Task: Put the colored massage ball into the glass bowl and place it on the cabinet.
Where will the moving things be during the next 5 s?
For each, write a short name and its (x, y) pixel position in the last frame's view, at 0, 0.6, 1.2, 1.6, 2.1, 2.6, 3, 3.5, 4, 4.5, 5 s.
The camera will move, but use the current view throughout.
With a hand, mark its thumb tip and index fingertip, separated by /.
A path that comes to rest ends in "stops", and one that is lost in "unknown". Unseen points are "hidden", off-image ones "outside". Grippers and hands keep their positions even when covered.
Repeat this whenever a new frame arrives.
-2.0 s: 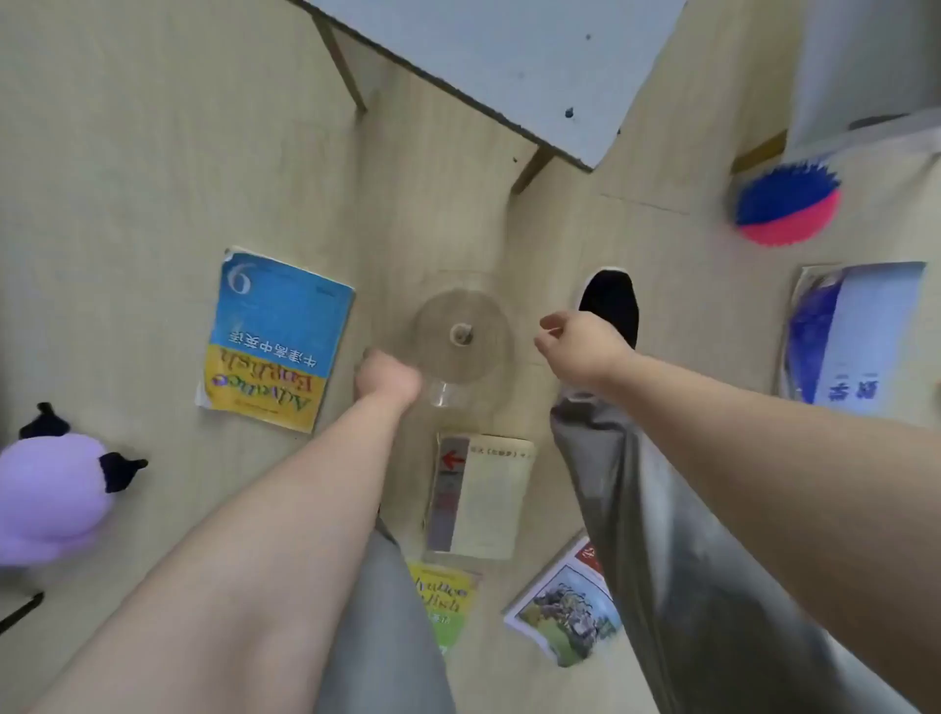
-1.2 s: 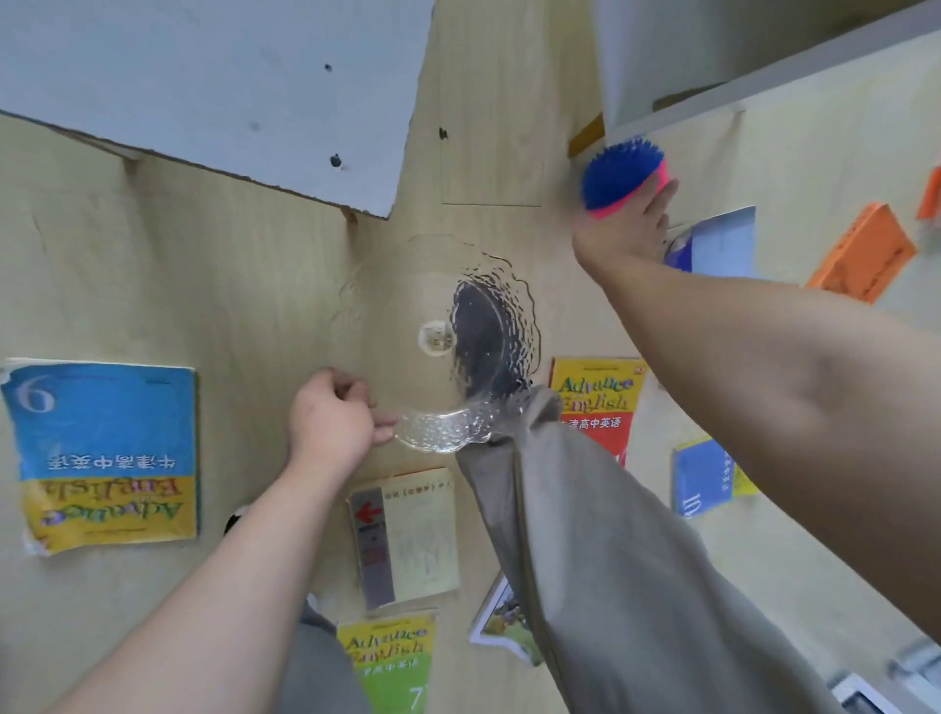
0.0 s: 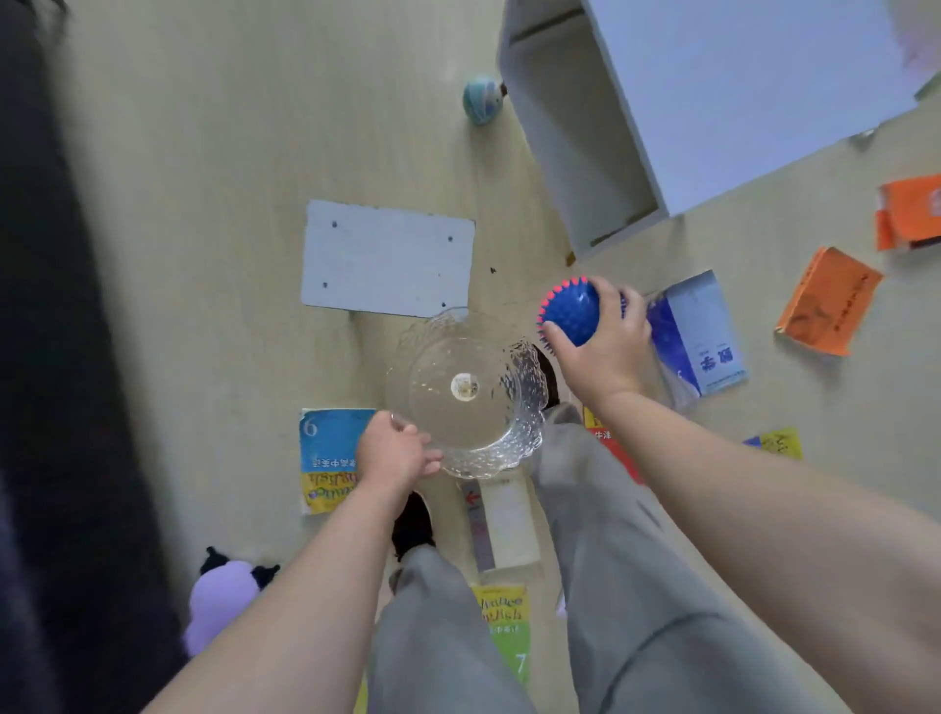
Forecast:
clear glass bowl: (465, 390) (85, 611) outside hidden hidden hidden outside outside outside outside outside
blue and pink spiky ball: (578, 315) outside hidden hidden hidden hidden hidden hidden outside outside outside
small light blue basketball: (482, 100) (482, 100) (482, 100) (482, 100) (482, 100) (482, 100) (482, 100) (482, 100) (482, 100) (482, 100) (429, 125)
left hand: (403, 438)/(409, 433) outside unknown

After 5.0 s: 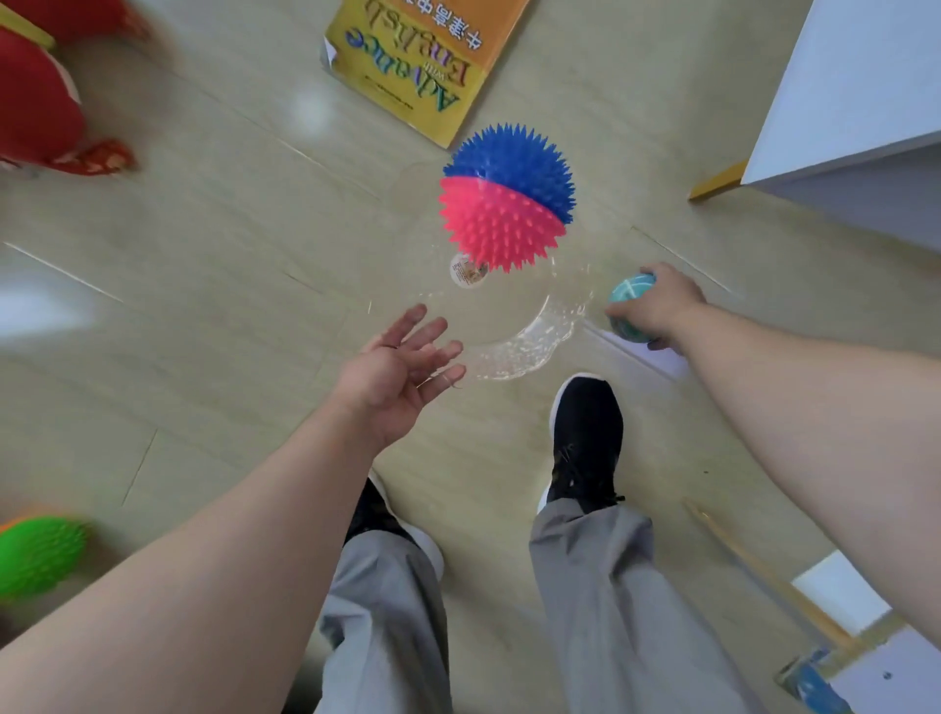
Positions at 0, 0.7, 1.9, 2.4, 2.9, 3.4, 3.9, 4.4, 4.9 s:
clear glass bowl: (470, 269) (379, 231) (121, 433) (26, 498) (39, 460) outside outside hidden hidden
blue and pink spiky ball: (507, 197) (395, 119) (101, 351) (5, 435) (21, 397) outside hidden hidden hidden
small light blue basketball: (637, 306) (438, 303) (211, 455) (119, 509) (125, 467) (88, 470) outside hidden hidden
orange and green spiky ball: (38, 554) (38, 554) (38, 554) (38, 554) (31, 556) outside hidden hidden hidden
left hand: (437, 359)/(431, 315) (373, 347)/(352, 297) (153, 529)/(137, 484) outside/(7, 588) outside outside unknown
right hand: (606, 311)/(643, 269) (403, 358)/(430, 245) (231, 439)/(220, 400) (115, 494)/(103, 465) (114, 444)/(98, 427) (96, 431)/(72, 404) outside unknown

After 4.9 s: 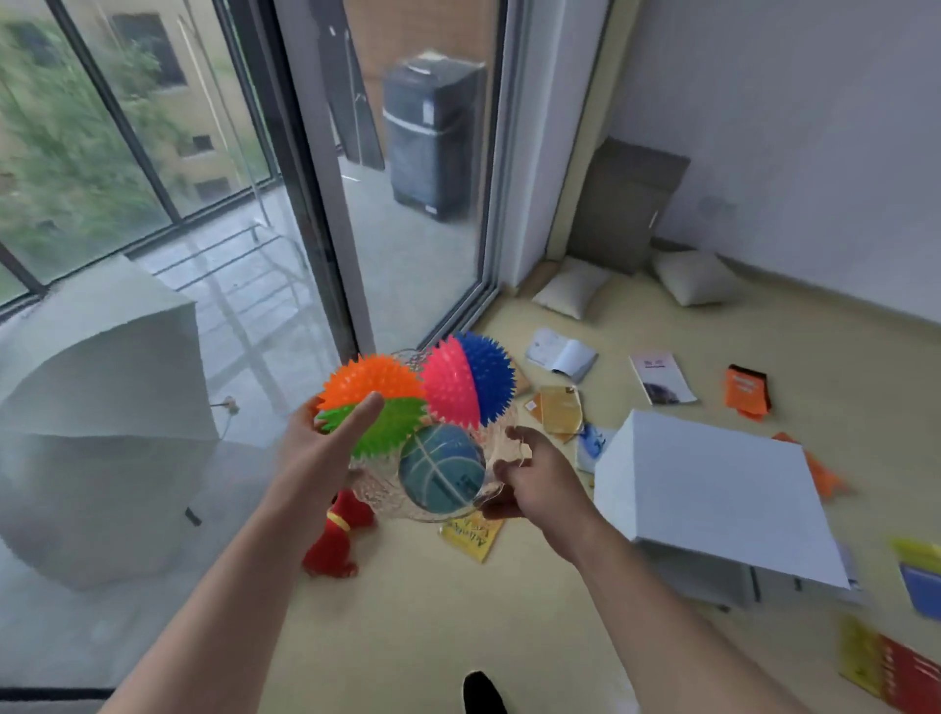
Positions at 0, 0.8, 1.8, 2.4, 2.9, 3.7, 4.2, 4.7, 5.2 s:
clear glass bowl: (431, 434) (681, 277) (657, 172) (720, 123) (710, 109) (725, 83) (766, 59) (765, 47) (750, 39)
blue and pink spiky ball: (468, 381) (737, 242) (711, 161) (754, 112) (741, 104) (754, 79) (788, 58) (784, 46) (766, 41)
small light blue basketball: (441, 467) (693, 303) (663, 186) (727, 134) (716, 121) (730, 91) (770, 68) (767, 55) (751, 46)
orange and green spiky ball: (373, 405) (641, 228) (634, 143) (693, 102) (688, 95) (707, 69) (749, 48) (751, 32) (736, 30)
left hand: (387, 390)/(348, 391) (673, 201)/(625, 209) (648, 122)/(634, 138) (710, 84)/(694, 96) (704, 75)/(686, 86) (726, 44)/(706, 64) (765, 29)/(751, 37) (769, 12)/(754, 23) (748, 16)/(741, 15)
right hand: (499, 463)/(499, 431) (768, 318)/(760, 295) (711, 200)/(704, 188) (768, 145)/(759, 137) (752, 133)/(741, 124) (759, 104)/(754, 91) (795, 77)/(794, 71) (792, 66)/(790, 63) (774, 52)/(775, 50)

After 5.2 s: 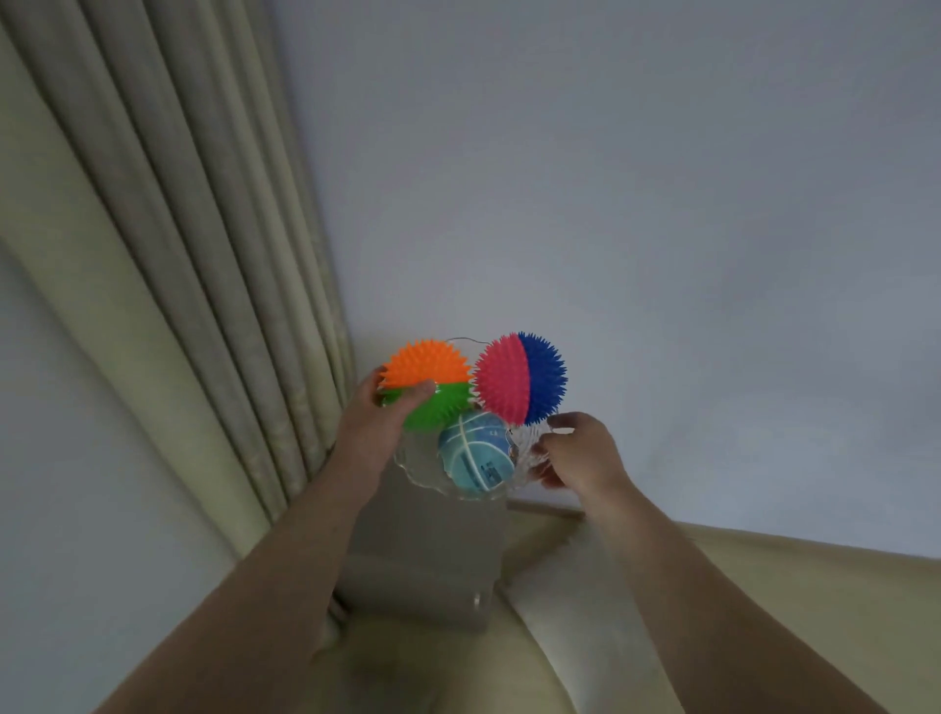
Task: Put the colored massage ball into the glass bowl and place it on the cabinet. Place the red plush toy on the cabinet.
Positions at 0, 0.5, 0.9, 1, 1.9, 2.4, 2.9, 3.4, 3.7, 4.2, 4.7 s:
clear glass bowl: (470, 420) (436, 401) (401, 417) (394, 417) (376, 414) (386, 416) (386, 416) hidden hidden hidden hidden
blue and pink spiky ball: (519, 378) (476, 391) (428, 413) (420, 414) (398, 413) (409, 415) (409, 415) hidden hidden hidden hidden
small light blue basketball: (478, 450) (437, 426) (392, 436) (384, 435) (366, 432) (374, 424) (374, 424) hidden hidden hidden hidden
orange and green spiky ball: (426, 384) (407, 378) (377, 402) (370, 404) (357, 402) (369, 404) (369, 404) hidden hidden hidden hidden
left hand: (433, 382)/(417, 365) (417, 379)/(402, 364) (365, 402)/(359, 416) (359, 404)/(354, 418) (363, 419)/(350, 431) (362, 435)/(356, 445) (235, 684)/(228, 677) outside outside outside unknown
right hand: (549, 446)/(549, 421) (486, 423)/(486, 410) (439, 434)/(441, 422) (426, 435)/(426, 430) (406, 443)/(407, 436) (392, 435)/(392, 442) (262, 566)/(266, 565) outside outside outside unknown

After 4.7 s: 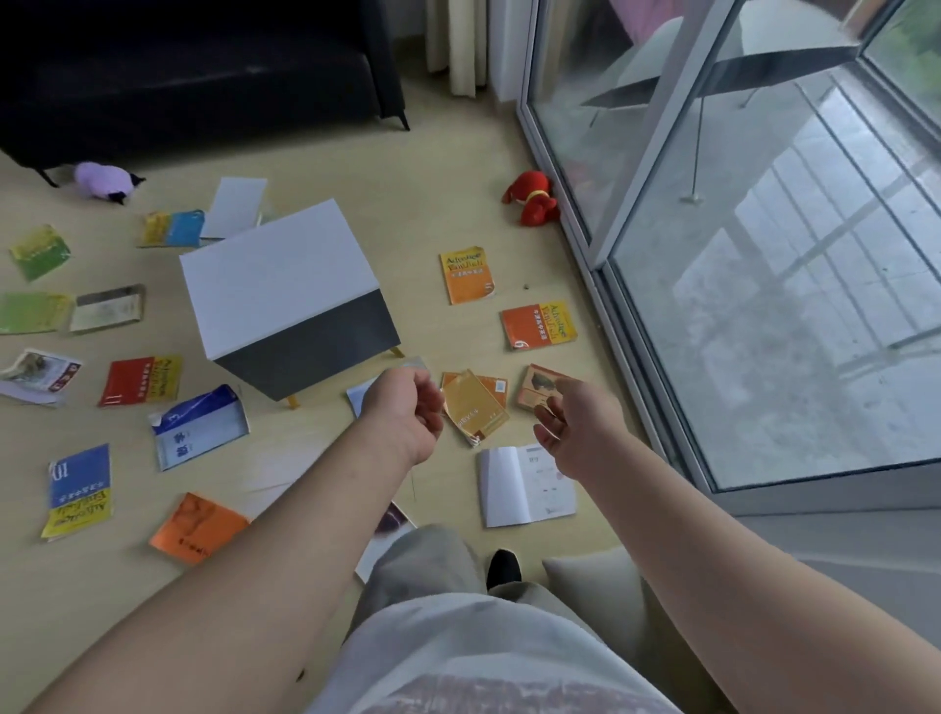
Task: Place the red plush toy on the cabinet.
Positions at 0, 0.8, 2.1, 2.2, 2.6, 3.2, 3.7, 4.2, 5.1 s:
red plush toy: (532, 197) (532, 197) (532, 197) (532, 197) (532, 197) (532, 197) (532, 197) (533, 197) outside
left hand: (432, 387)/(434, 382) (387, 131)/(385, 120) outside outside outside outside (532, 135)/(537, 145) (529, 177)/(543, 188) outside
right hand: (552, 389)/(544, 385) (476, 156)/(472, 154) outside outside outside (518, 34)/(521, 30) (510, 147)/(511, 145) (521, 184)/(518, 194) outside

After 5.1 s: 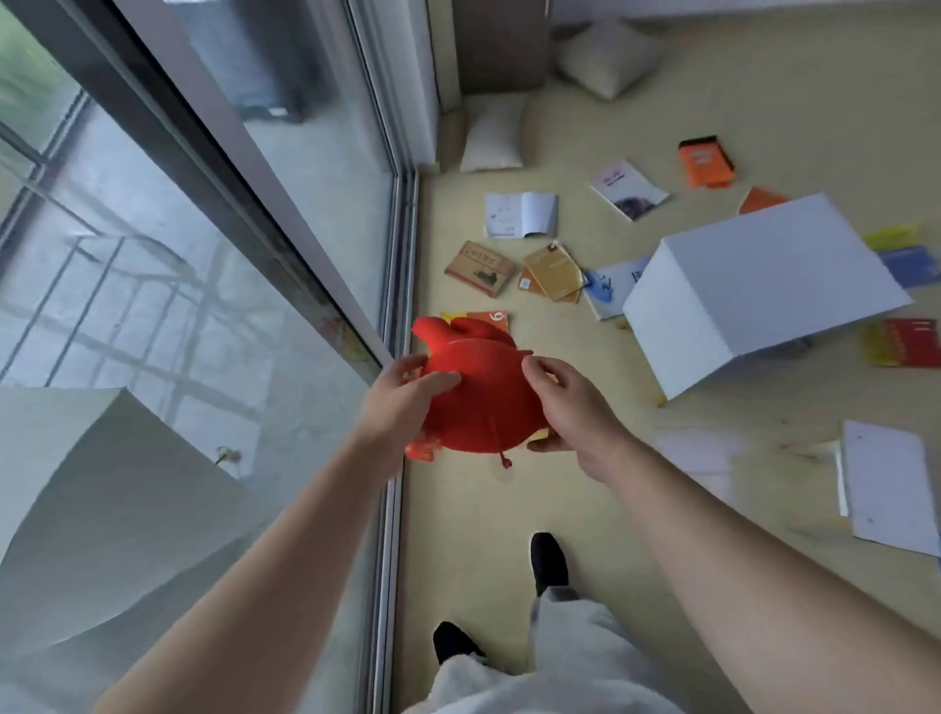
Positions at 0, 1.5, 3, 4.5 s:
red plush toy: (476, 387) outside outside outside
left hand: (460, 380)/(435, 362) outside outside outside
right hand: (526, 359)/(522, 364) outside outside outside

